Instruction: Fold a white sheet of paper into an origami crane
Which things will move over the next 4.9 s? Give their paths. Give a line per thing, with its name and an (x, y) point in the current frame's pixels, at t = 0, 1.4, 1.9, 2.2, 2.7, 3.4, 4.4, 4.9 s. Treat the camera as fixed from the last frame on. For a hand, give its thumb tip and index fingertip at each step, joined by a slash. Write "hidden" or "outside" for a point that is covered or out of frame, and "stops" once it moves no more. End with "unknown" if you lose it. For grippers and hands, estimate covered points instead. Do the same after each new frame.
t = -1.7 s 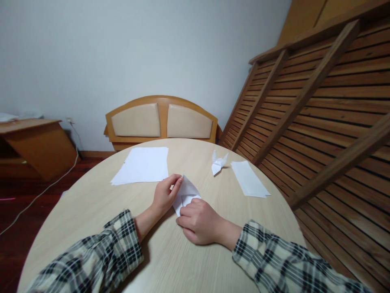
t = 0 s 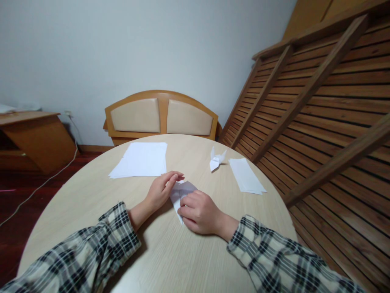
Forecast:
left hand: (177, 175)/(183, 178) (183, 189)/(181, 193) (184, 190)/(181, 193) (184, 189)/(181, 192) (184, 190)/(182, 193) (185, 187)/(180, 192) stops
right hand: (182, 215)/(181, 216) (195, 192)/(191, 190) (193, 190)/(193, 192) (194, 189)/(195, 190) (194, 189)/(194, 189) (194, 186)/(193, 189) (197, 190)/(195, 195) (196, 190)/(193, 194)

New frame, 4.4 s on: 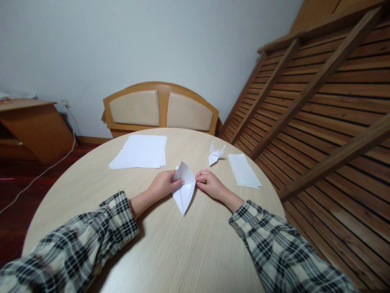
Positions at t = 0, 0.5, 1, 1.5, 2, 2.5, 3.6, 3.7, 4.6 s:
left hand: (183, 180)/(176, 183) (183, 181)/(178, 182) (183, 181)/(178, 182) (183, 180)/(180, 181) (179, 169)/(178, 175) (183, 184)/(182, 175) stops
right hand: (195, 183)/(193, 187) (194, 182)/(192, 187) (191, 186)/(189, 187) (192, 186)/(187, 186) (191, 187)/(186, 188) (191, 188)/(186, 189) (191, 203)/(181, 211) (191, 204)/(182, 212) (180, 196)/(187, 194)

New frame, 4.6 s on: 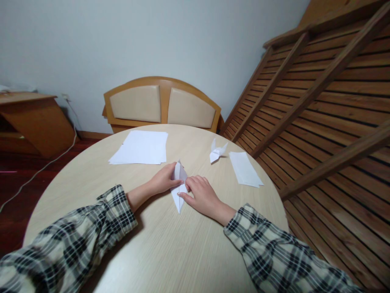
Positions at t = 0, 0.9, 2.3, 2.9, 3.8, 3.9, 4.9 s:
right hand: (179, 192)/(186, 191) (175, 209)/(183, 203) (186, 186)/(195, 193) (181, 201)/(192, 203) (183, 193)/(192, 197) (188, 185)/(191, 190) (188, 196)/(192, 203)

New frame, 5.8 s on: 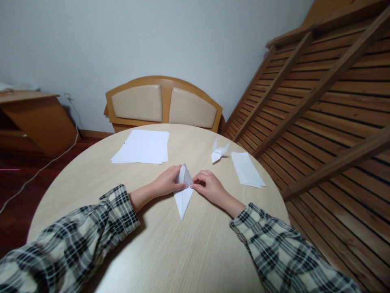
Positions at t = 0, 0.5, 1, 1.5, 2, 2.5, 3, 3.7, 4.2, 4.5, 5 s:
left hand: (187, 186)/(187, 176) (190, 182)/(182, 180) (191, 174)/(188, 174) (186, 165)/(189, 164) (188, 165)/(188, 167) (186, 161)/(185, 168) (191, 167)/(189, 165) (191, 169)/(184, 176) (191, 169)/(185, 176) (191, 169)/(186, 177) (191, 167)/(190, 173)

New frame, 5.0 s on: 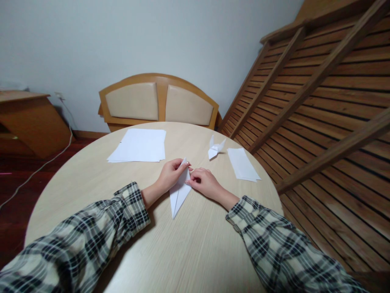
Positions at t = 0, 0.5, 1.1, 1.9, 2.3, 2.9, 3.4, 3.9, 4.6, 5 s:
left hand: (190, 163)/(190, 169) (191, 164)/(188, 165) (191, 164)/(189, 169) (190, 162)/(188, 165) (191, 161)/(187, 165) (189, 159)/(187, 161) (189, 158)/(187, 162) (188, 157)/(189, 163) (184, 154)/(182, 169) (190, 173)/(184, 178)

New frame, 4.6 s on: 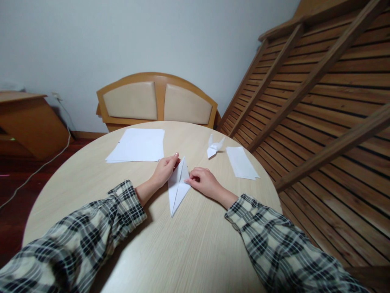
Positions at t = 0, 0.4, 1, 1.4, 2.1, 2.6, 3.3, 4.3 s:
left hand: (181, 154)/(179, 169) (187, 172)/(181, 177) (187, 172)/(181, 177) (186, 172)/(182, 177) (188, 174)/(183, 177) (189, 176)/(183, 179) (190, 177)/(184, 180) (186, 166)/(179, 172)
right hand: (185, 181)/(192, 184) (188, 179)/(195, 183) (188, 173)/(191, 180) (187, 173)/(191, 179) (189, 170)/(192, 176) (189, 170)/(193, 175) (190, 167)/(192, 172) (188, 170)/(193, 176)

